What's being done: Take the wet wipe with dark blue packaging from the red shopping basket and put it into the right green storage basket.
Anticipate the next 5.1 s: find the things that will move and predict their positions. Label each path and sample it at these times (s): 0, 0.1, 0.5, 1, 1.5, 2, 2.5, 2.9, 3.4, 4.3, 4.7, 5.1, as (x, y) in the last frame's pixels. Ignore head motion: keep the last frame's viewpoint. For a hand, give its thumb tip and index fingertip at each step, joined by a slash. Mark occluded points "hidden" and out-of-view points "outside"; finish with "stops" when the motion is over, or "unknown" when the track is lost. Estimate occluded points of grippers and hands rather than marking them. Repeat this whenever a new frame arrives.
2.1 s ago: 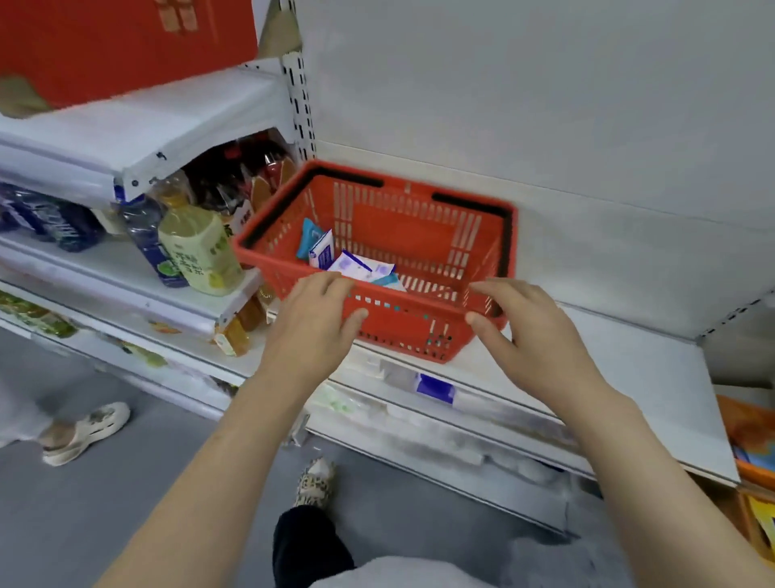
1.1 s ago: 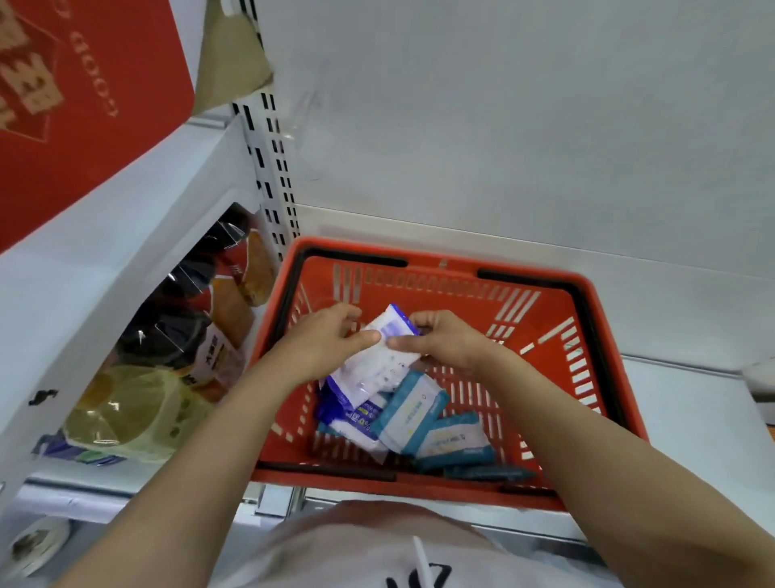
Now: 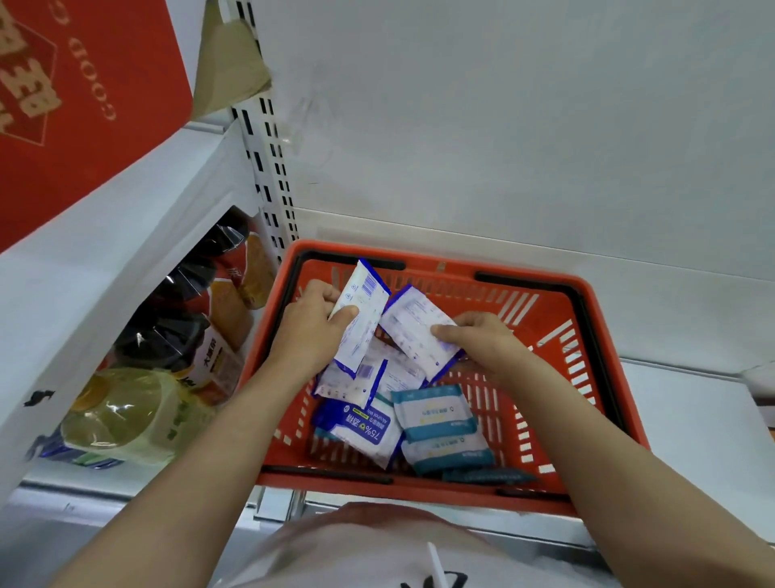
dark blue wet wipe pack: (360, 315) (369, 313) (390, 312) (486, 361) outside outside outside outside outside outside outside outside
dark blue wet wipe pack: (420, 331) (415, 330) (418, 326) (521, 399) outside outside outside outside outside outside outside outside
left hand: (352, 302)/(339, 296) (363, 301)/(351, 296) (389, 313)/(384, 310) (469, 359)/(464, 350) outside outside outside outside outside outside outside outside
right hand: (431, 332)/(441, 336) (417, 328)/(424, 330) (404, 333)/(410, 334) (518, 391)/(513, 373) outside outside outside outside outside outside outside outside

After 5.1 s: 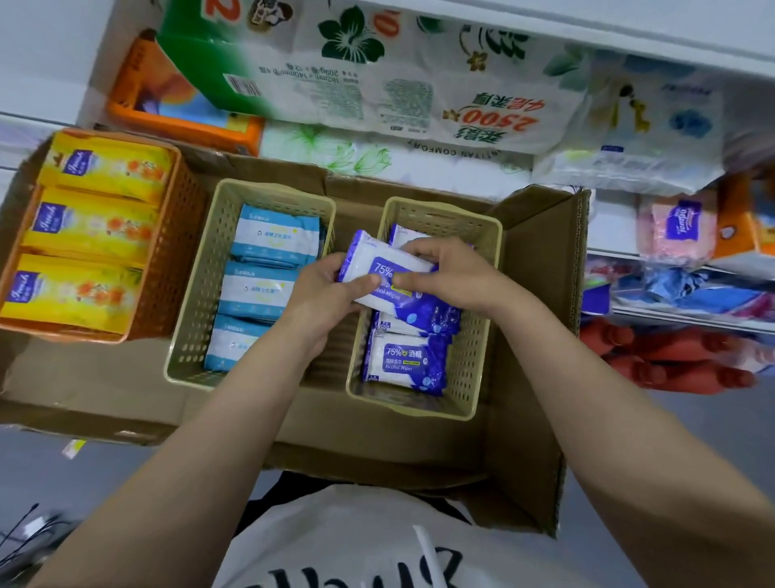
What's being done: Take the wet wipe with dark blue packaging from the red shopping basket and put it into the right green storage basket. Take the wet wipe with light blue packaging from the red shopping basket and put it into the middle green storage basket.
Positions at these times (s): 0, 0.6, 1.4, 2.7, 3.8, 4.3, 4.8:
dark blue wet wipe pack: (390, 279) (423, 257) (421, 260) (415, 274) stops
left hand: (378, 276)/(370, 264) (367, 310)/(364, 287) (369, 311)/(363, 287) outside outside outside outside
right hand: (393, 274)/(392, 261) (415, 299)/(417, 284) (414, 274)/(415, 256) outside outside outside outside

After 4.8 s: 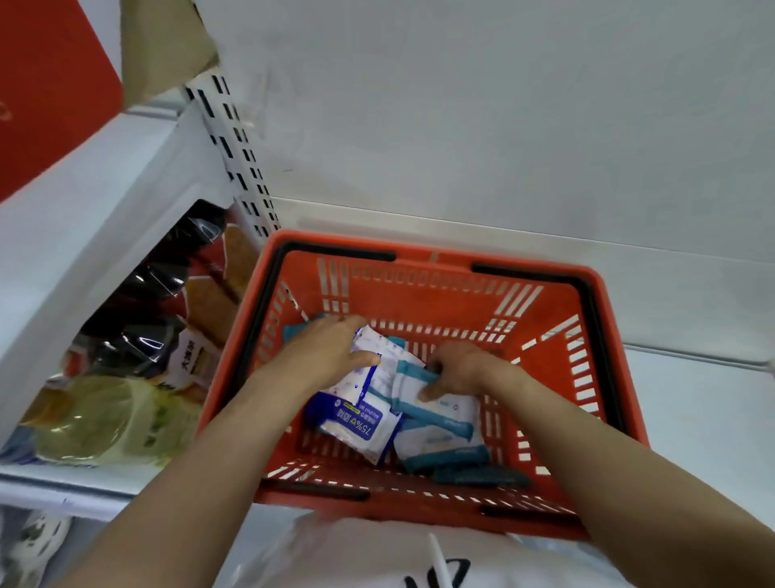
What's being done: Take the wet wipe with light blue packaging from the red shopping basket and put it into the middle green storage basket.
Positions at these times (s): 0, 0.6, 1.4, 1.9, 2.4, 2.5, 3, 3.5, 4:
light blue wet wipe pack: (434, 398) (507, 345) (537, 363) outside outside outside outside outside outside
light blue wet wipe pack: (441, 445) (440, 441) (446, 320) (662, 479) outside outside outside outside outside
left hand: (379, 356)/(365, 320) (463, 417)/(440, 402) (453, 300)/(458, 312) (651, 513)/(667, 467) outside outside outside outside outside
right hand: (421, 397)/(428, 381) (504, 325)/(518, 331) (530, 364)/(596, 322) outside unknown

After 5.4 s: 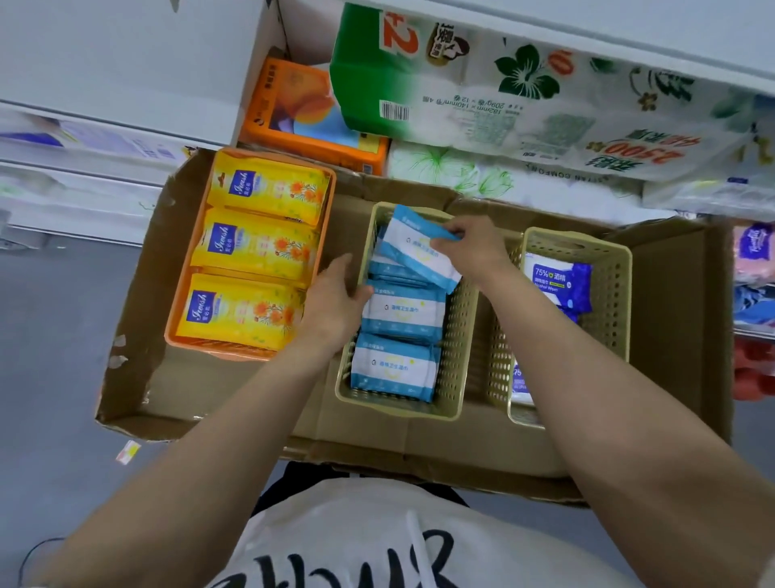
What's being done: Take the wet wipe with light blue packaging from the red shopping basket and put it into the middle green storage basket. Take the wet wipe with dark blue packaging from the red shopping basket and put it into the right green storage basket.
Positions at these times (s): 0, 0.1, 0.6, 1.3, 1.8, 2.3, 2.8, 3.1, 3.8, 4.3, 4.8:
light blue wet wipe pack: (420, 247) (412, 252) (400, 250) (402, 252) (408, 261) stops
left hand: (370, 283)/(353, 249) (364, 286)/(361, 262) (360, 288)/(360, 267) (360, 289)/(356, 262) (189, 338)/(171, 301) outside outside outside outside outside outside
right hand: (432, 239)/(435, 231) (424, 240)/(430, 228) (411, 254)/(422, 218) (412, 264)/(412, 234) (387, 274)/(392, 238) outside outside outside outside outside outside

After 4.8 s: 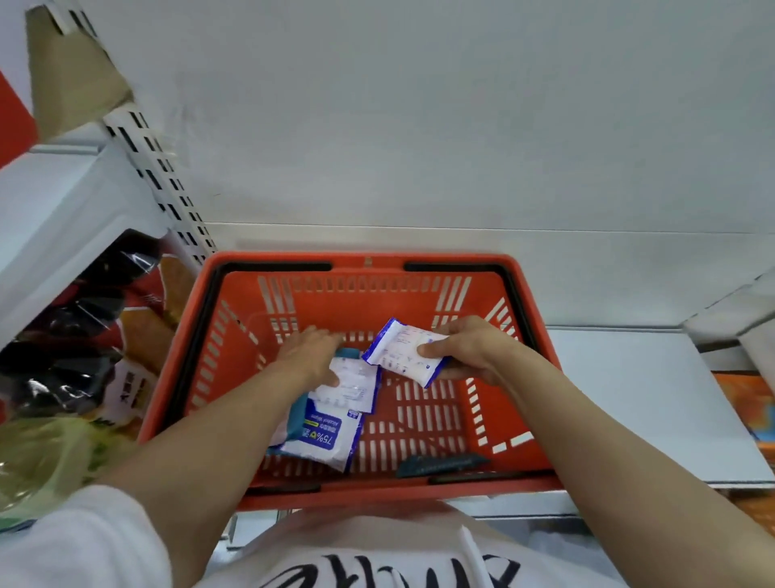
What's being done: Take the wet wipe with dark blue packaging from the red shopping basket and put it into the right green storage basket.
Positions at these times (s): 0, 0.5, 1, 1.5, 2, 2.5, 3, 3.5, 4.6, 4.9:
dark blue wet wipe pack: (407, 352) (438, 315) (444, 359) outside outside outside outside outside outside outside
dark blue wet wipe pack: (349, 384) (354, 319) (371, 328) (678, 578) outside outside outside outside outside outside
left hand: (339, 381)/(340, 343) (352, 314)/(338, 315) (385, 320)/(383, 324) (662, 555)/(659, 521) outside outside outside outside outside outside
right hand: (422, 355)/(429, 348) (439, 336)/(416, 317) (455, 348)/(436, 343) outside outside outside outside outside outside outside

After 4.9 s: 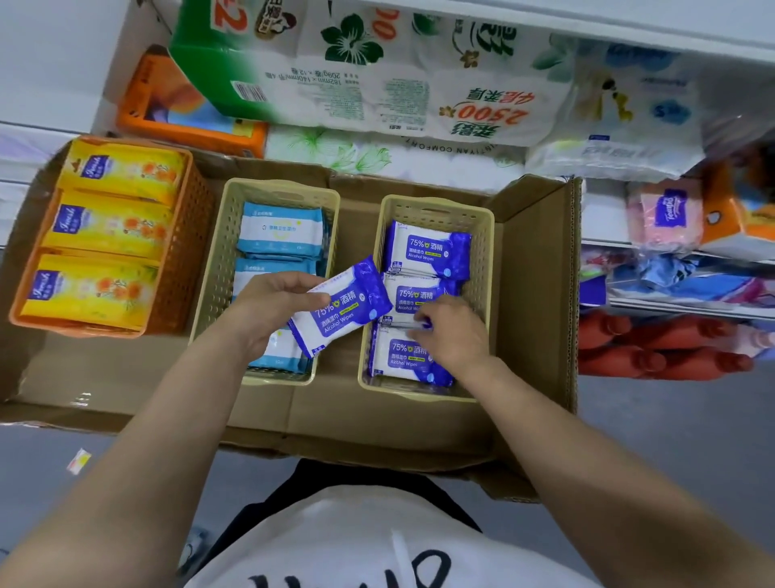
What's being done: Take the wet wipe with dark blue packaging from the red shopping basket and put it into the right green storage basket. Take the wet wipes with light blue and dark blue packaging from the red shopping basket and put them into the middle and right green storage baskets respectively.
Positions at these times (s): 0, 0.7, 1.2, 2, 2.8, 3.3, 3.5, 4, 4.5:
dark blue wet wipe pack: (340, 307) (417, 297) (413, 298) (403, 316) hidden hidden hidden hidden hidden
left hand: (330, 297)/(327, 287) (375, 304)/(366, 274) (374, 302)/(371, 270) (220, 277)/(213, 249) outside outside outside outside outside
right hand: (410, 328)/(420, 314) (420, 280)/(422, 267) (411, 294)/(416, 267) (391, 258)/(393, 232) outside outside outside outside outside

